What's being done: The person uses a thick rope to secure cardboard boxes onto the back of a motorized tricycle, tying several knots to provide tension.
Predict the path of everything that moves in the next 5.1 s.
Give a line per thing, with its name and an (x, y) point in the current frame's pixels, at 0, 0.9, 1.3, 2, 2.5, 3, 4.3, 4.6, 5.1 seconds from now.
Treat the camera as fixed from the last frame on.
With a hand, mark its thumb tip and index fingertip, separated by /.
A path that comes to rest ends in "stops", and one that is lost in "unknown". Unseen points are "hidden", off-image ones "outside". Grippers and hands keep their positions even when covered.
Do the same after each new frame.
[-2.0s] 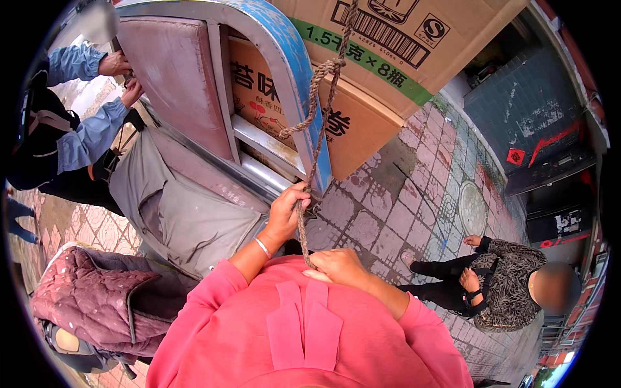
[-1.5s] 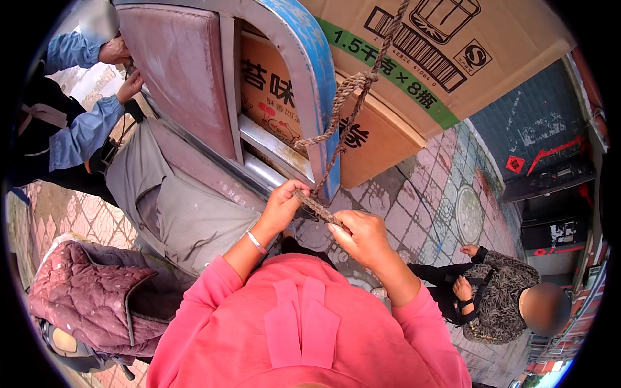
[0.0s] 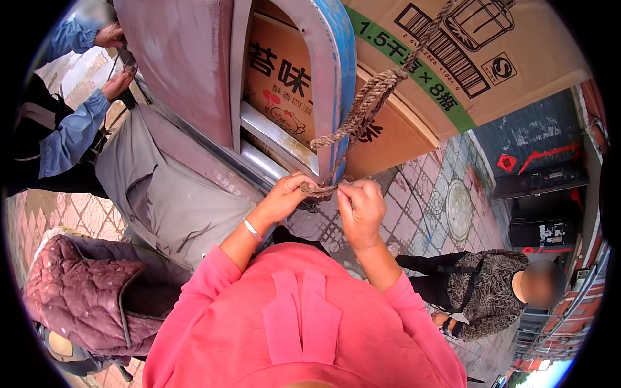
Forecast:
thick brown twisted rope: (357, 128) (358, 128) (353, 132) (351, 130) (353, 128) (374, 123) (381, 135) (379, 138) (368, 130)
left hand: (313, 188)/(315, 188) (314, 182)/(317, 186) (312, 180)/(315, 188) (315, 184)/(314, 191) (316, 182)/(314, 192) (317, 186)/(317, 193) (318, 188)/(312, 201) (318, 189)/(317, 198) (317, 192)/(320, 198)
right hand: (342, 192)/(344, 187) (318, 214)/(318, 202) (324, 202)/(327, 188) (319, 203)/(321, 189) (344, 178)/(343, 165) (326, 191)/(316, 184) (331, 197)/(323, 189) (326, 207)/(324, 187) (325, 212)/(330, 192)

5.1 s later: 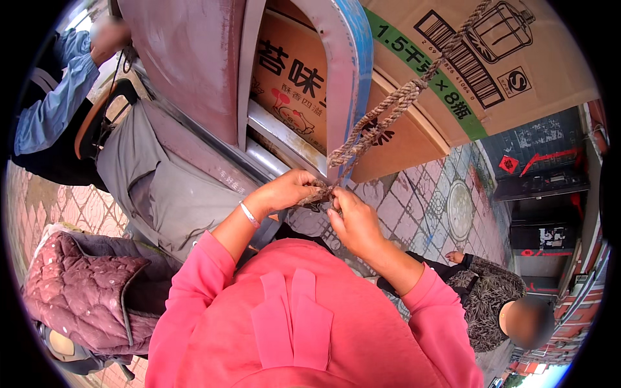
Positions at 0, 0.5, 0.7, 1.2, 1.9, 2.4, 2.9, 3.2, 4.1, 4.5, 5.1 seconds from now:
thick brown twisted rope: (376, 131) (356, 131) (355, 130) (350, 127) (345, 123) (351, 121) (345, 118) (345, 118) (347, 122) stops
left hand: (322, 192)/(325, 198) (319, 192)/(322, 193) (317, 191)/(320, 191) (315, 191)/(316, 189) (313, 199)/(311, 192) (311, 189)/(308, 186) (308, 186)/(306, 187) (308, 190)/(308, 192) (306, 191)/(304, 192) (307, 193)/(304, 195) (303, 196)/(305, 194)
right hand: (331, 213)/(336, 193) (342, 223)/(342, 220) (344, 248)/(348, 245) (327, 224)/(319, 231) (298, 201)/(295, 210) (319, 219)/(319, 208) (313, 215)/(316, 193) (312, 215)/(316, 193) (316, 212)/(316, 191) (318, 215)/(314, 191) (311, 211)/(314, 191)

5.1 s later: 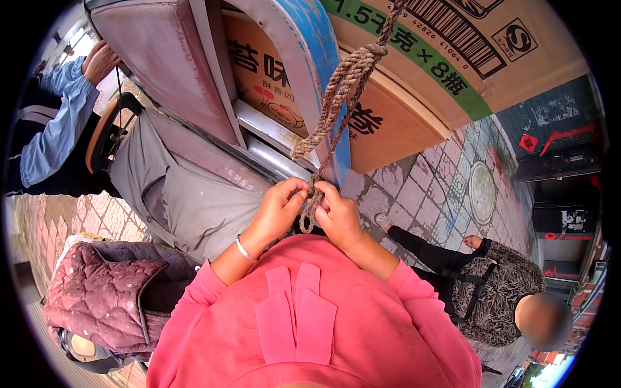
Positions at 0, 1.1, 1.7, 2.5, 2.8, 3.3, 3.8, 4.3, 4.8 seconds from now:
right hand: (316, 206)/(317, 185) (317, 201)/(319, 186) (323, 202)/(330, 191) (314, 204)/(321, 186) (316, 202)/(321, 185) (320, 201)/(325, 187) stops

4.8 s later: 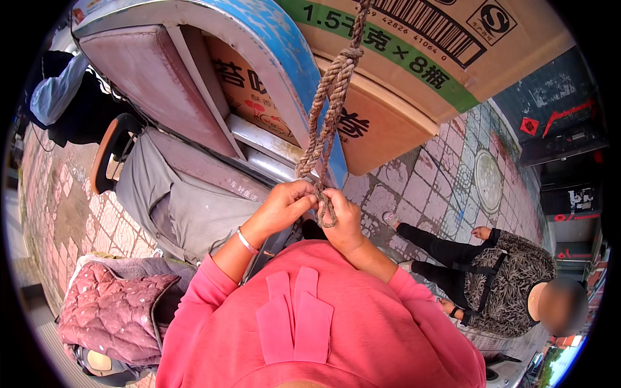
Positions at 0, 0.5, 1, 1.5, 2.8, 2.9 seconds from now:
thick brown twisted rope: (332, 112) (330, 112) (328, 116) (341, 115) (318, 75) (321, 72)
left hand: (312, 199)/(310, 201) (302, 193)/(296, 191) (317, 192)/(309, 190) (306, 197)/(303, 194) (313, 188)/(308, 185) (314, 187)/(309, 185)
right hand: (321, 204)/(324, 192) (321, 206)/(324, 193) (315, 207)/(318, 189) (323, 210)/(323, 204) (313, 201)/(310, 180) (317, 200)/(314, 178)

